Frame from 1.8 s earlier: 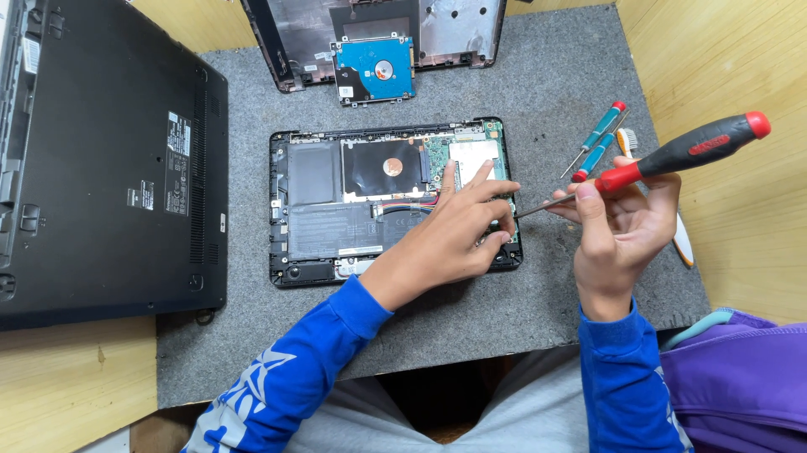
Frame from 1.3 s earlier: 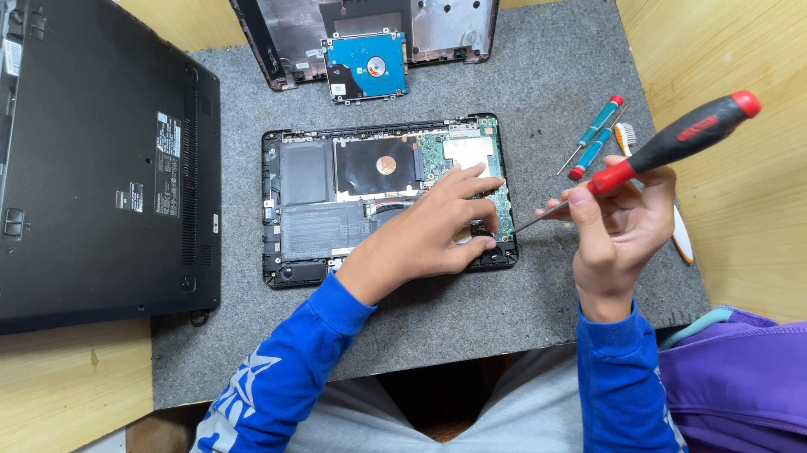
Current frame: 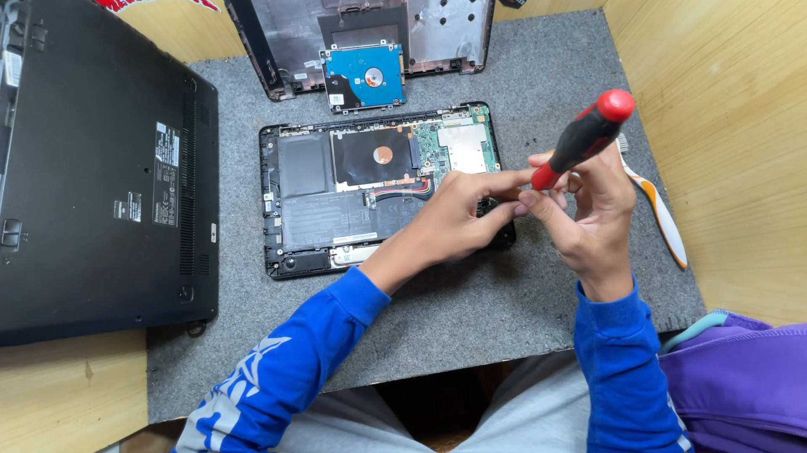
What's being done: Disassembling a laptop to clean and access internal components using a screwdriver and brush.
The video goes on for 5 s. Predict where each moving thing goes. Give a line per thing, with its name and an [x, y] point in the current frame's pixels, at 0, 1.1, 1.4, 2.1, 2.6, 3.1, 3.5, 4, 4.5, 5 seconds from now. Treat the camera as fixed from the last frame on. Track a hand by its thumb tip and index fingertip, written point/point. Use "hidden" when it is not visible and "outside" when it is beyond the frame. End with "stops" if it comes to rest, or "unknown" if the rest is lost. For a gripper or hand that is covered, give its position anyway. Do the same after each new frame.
large red and black screwdriver: [567, 151] [588, 148] [582, 147] [610, 180] [621, 157] [702, 162] [717, 154] [685, 156] [535, 161] [537, 164]
left hand: [531, 207]/[547, 179] [523, 207]/[526, 200] [523, 204]/[539, 189] [522, 222]/[532, 221] [514, 179]/[516, 186] [521, 190]/[515, 192] [521, 152]/[526, 142] [448, 189]/[454, 172] [426, 196]/[429, 183] [420, 182]/[420, 169]
right hand: [521, 187]/[538, 157] [538, 193]/[525, 139] [540, 179]/[520, 128] [517, 180]/[534, 112] [532, 160]/[550, 169] [631, 129]/[635, 145] [663, 117]/[656, 134] [588, 142]/[639, 147] [470, 173]/[498, 160] [470, 175]/[495, 165]

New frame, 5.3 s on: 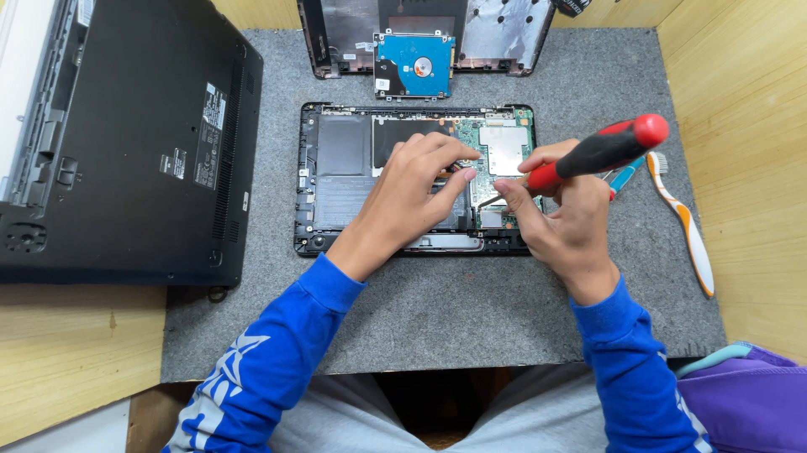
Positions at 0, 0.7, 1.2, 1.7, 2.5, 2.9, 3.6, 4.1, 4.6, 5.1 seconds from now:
large red and black screwdriver: [571, 165] [564, 142] [553, 131] [556, 129] [551, 140] [569, 142] [750, 125] outside [685, 130] [566, 63]
left hand: [472, 173]/[481, 158] [503, 198]/[505, 198] [505, 196]/[516, 180] [513, 194]/[507, 187] [523, 198]/[488, 196] [525, 194]/[495, 190] [573, 174]/[600, 152] [587, 152]/[628, 109] [471, 164]/[478, 152] [470, 204]/[457, 196]
right hand: [508, 176]/[532, 164] [506, 152]/[579, 118] [536, 158]/[519, 122] [534, 155]/[529, 103] [509, 162]/[514, 122] [509, 160]/[507, 135] [737, 97]/[696, 99] outside/[793, 111] [606, 124]/[639, 115] [514, 90]/[523, 83]

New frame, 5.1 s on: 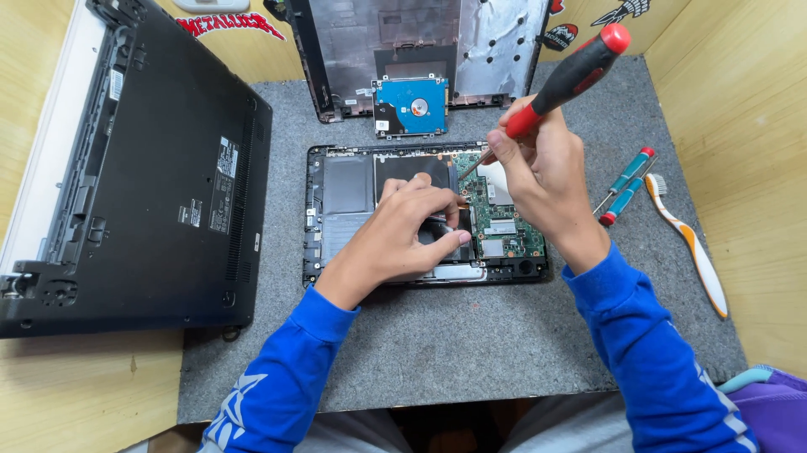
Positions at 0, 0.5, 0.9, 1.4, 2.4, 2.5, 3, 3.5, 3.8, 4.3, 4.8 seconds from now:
large red and black screwdriver: [542, 104] [533, 110] [525, 117] [494, 127] [487, 123] [494, 120] [417, 128] [564, 108] [604, 98] [709, 103] [676, 110]
left hand: [463, 237]/[450, 230] [463, 230]/[454, 231] [461, 223]/[462, 221] [472, 186]/[480, 181] [480, 185]/[461, 189] [484, 184]/[462, 184] [478, 175]/[463, 190] [463, 168]/[482, 155] [489, 174]/[496, 166] [556, 177]/[559, 175] [451, 167]/[445, 141]
right hand: [496, 130]/[504, 123] [495, 136]/[504, 125] [487, 142]/[497, 126] [467, 152]/[471, 139] [463, 157]/[477, 114] [474, 141]/[479, 117] [472, 151]/[474, 117] [515, 128]/[529, 108] [551, 114]/[570, 96] [660, 106]/[683, 98] [621, 106]/[646, 101]

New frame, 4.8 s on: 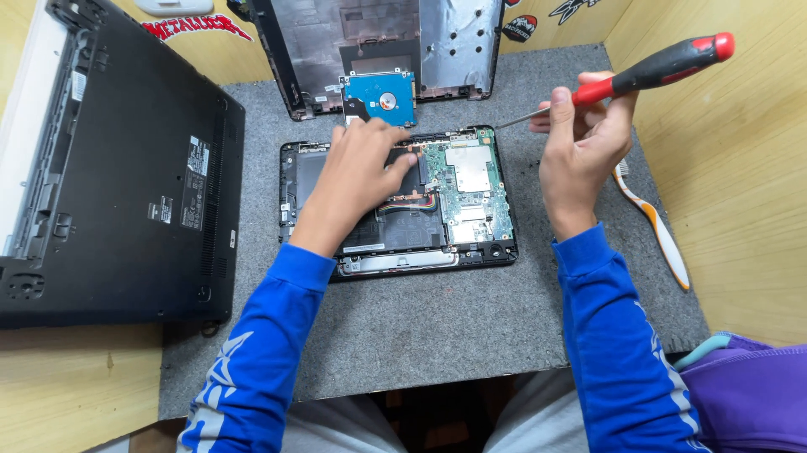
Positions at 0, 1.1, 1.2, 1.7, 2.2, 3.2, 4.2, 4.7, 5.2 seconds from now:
large red and black screwdriver: [613, 86] [543, 86] [540, 88] [521, 91] [515, 89] [546, 98] [578, 97] [657, 85] [653, 88]
open laptop chassis with exposed motherboard: [395, 204] [392, 253] stops
left hand: [415, 154]/[409, 130] [404, 201]/[402, 181] [414, 191]/[415, 174] [489, 156]/[500, 155] [496, 156]/[489, 158] [507, 161]/[486, 161] [460, 158]/[475, 151] [506, 160]/[505, 162] [465, 147]/[472, 149]
right hand: [564, 85]/[585, 79] [508, 107]/[521, 93] [506, 108]/[518, 95] [489, 116]/[502, 96] [493, 115]/[493, 76] [499, 112]/[499, 79] [550, 78]/[534, 83] [630, 61]/[613, 67] [639, 74]/[605, 80]

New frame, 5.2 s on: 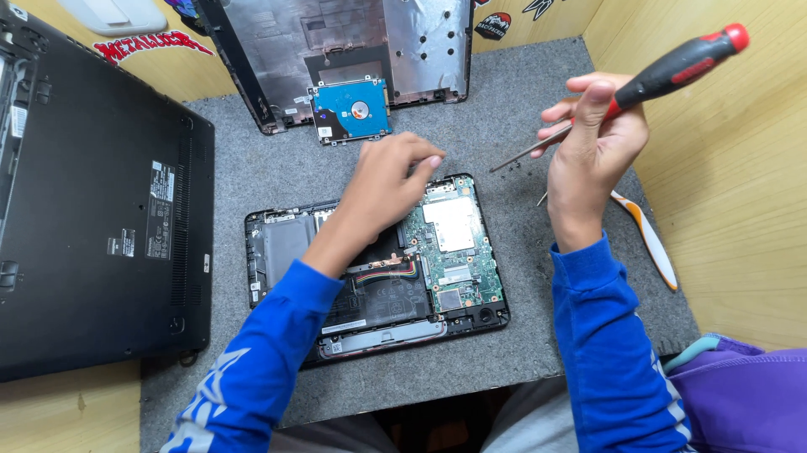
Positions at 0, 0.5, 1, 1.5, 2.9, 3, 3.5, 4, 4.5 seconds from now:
large red and black screwdriver: [623, 98] [477, 149] [457, 159] [457, 162] [449, 165] [444, 167] [392, 128] [387, 129] [404, 143]
left hand: [437, 160]/[447, 161] [381, 193]/[391, 190] [379, 194]/[387, 190] [378, 195]/[386, 192] [376, 197]/[396, 191] [380, 199]/[399, 189] [391, 197]/[382, 197] [391, 196]/[395, 195] [398, 198]/[378, 204]
right hand: [605, 86]/[575, 89] [455, 137]/[440, 160] [435, 158]/[430, 170] [430, 162]/[430, 173] [420, 164]/[424, 176] [411, 165]/[419, 177] [380, 154]/[404, 144] [375, 162]/[373, 130] [370, 173]/[371, 140]

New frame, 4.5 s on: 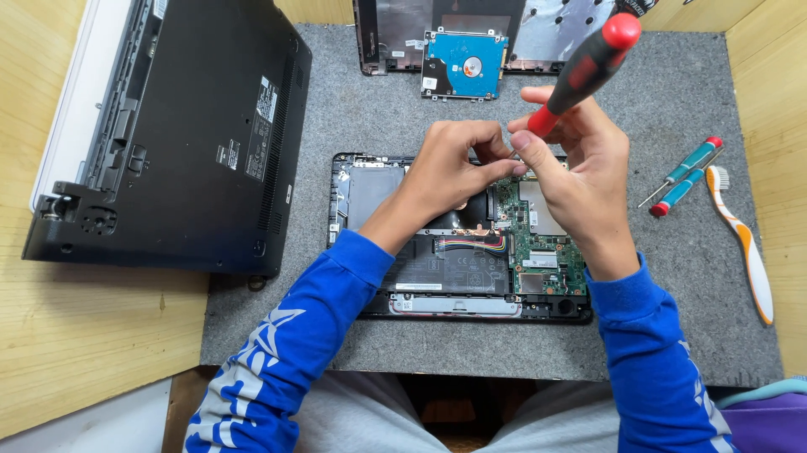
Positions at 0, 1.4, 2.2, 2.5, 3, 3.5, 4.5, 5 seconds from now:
large red and black screwdriver: [557, 106] outside [739, 124] [737, 124] [739, 129] [753, 128] [691, 133] [778, 132]
left hand: [524, 166]/[498, 168] [608, 154]/[598, 165] [631, 159]/[651, 150] [628, 169]/[628, 173] [643, 176]/[660, 182] [584, 152]/[613, 159] [298, 113]/[320, 108] [569, 151]/[560, 149]
right hand: [512, 132]/[525, 96] [755, 146]/[780, 122] [725, 155]/[730, 135] [722, 155]/[727, 138] [716, 158]/[725, 144] [727, 157]/[738, 144] [673, 160]/[686, 144] [750, 162]/[768, 151]

